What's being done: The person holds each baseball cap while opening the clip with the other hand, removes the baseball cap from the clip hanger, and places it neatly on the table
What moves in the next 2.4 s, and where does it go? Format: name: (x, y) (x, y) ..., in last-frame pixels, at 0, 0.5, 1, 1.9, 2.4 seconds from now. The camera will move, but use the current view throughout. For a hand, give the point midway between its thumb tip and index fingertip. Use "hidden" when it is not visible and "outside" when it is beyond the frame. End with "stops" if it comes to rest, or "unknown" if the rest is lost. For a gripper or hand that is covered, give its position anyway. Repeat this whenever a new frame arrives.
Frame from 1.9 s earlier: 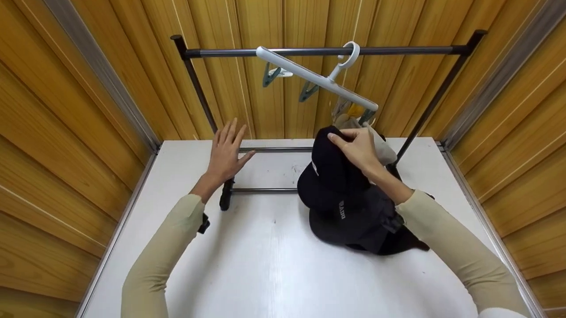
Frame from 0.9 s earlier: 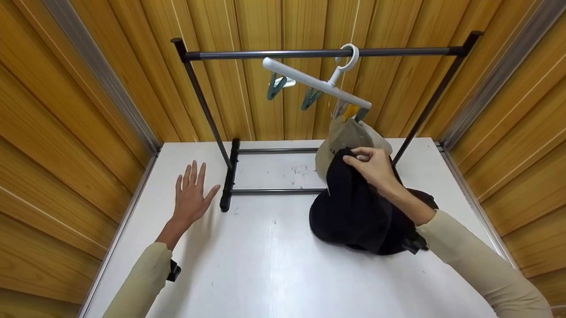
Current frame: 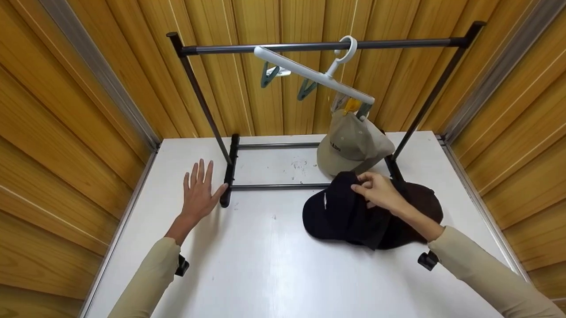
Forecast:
right hand: (357, 188) (363, 194) (370, 196) (381, 174) (385, 154)

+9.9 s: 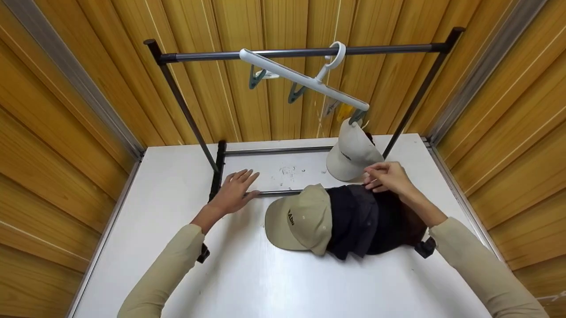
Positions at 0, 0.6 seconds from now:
left hand: (264, 185) (337, 140)
right hand: (369, 174) (378, 145)

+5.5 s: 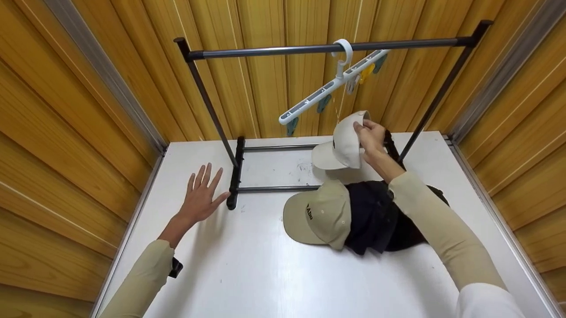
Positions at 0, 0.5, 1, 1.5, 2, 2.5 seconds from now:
white baseball cap: (343, 144) (305, 170) (296, 199) (289, 218) (290, 222) (299, 223)
right hand: (359, 124) (320, 147) (306, 176) (302, 201) (308, 203) (319, 203)

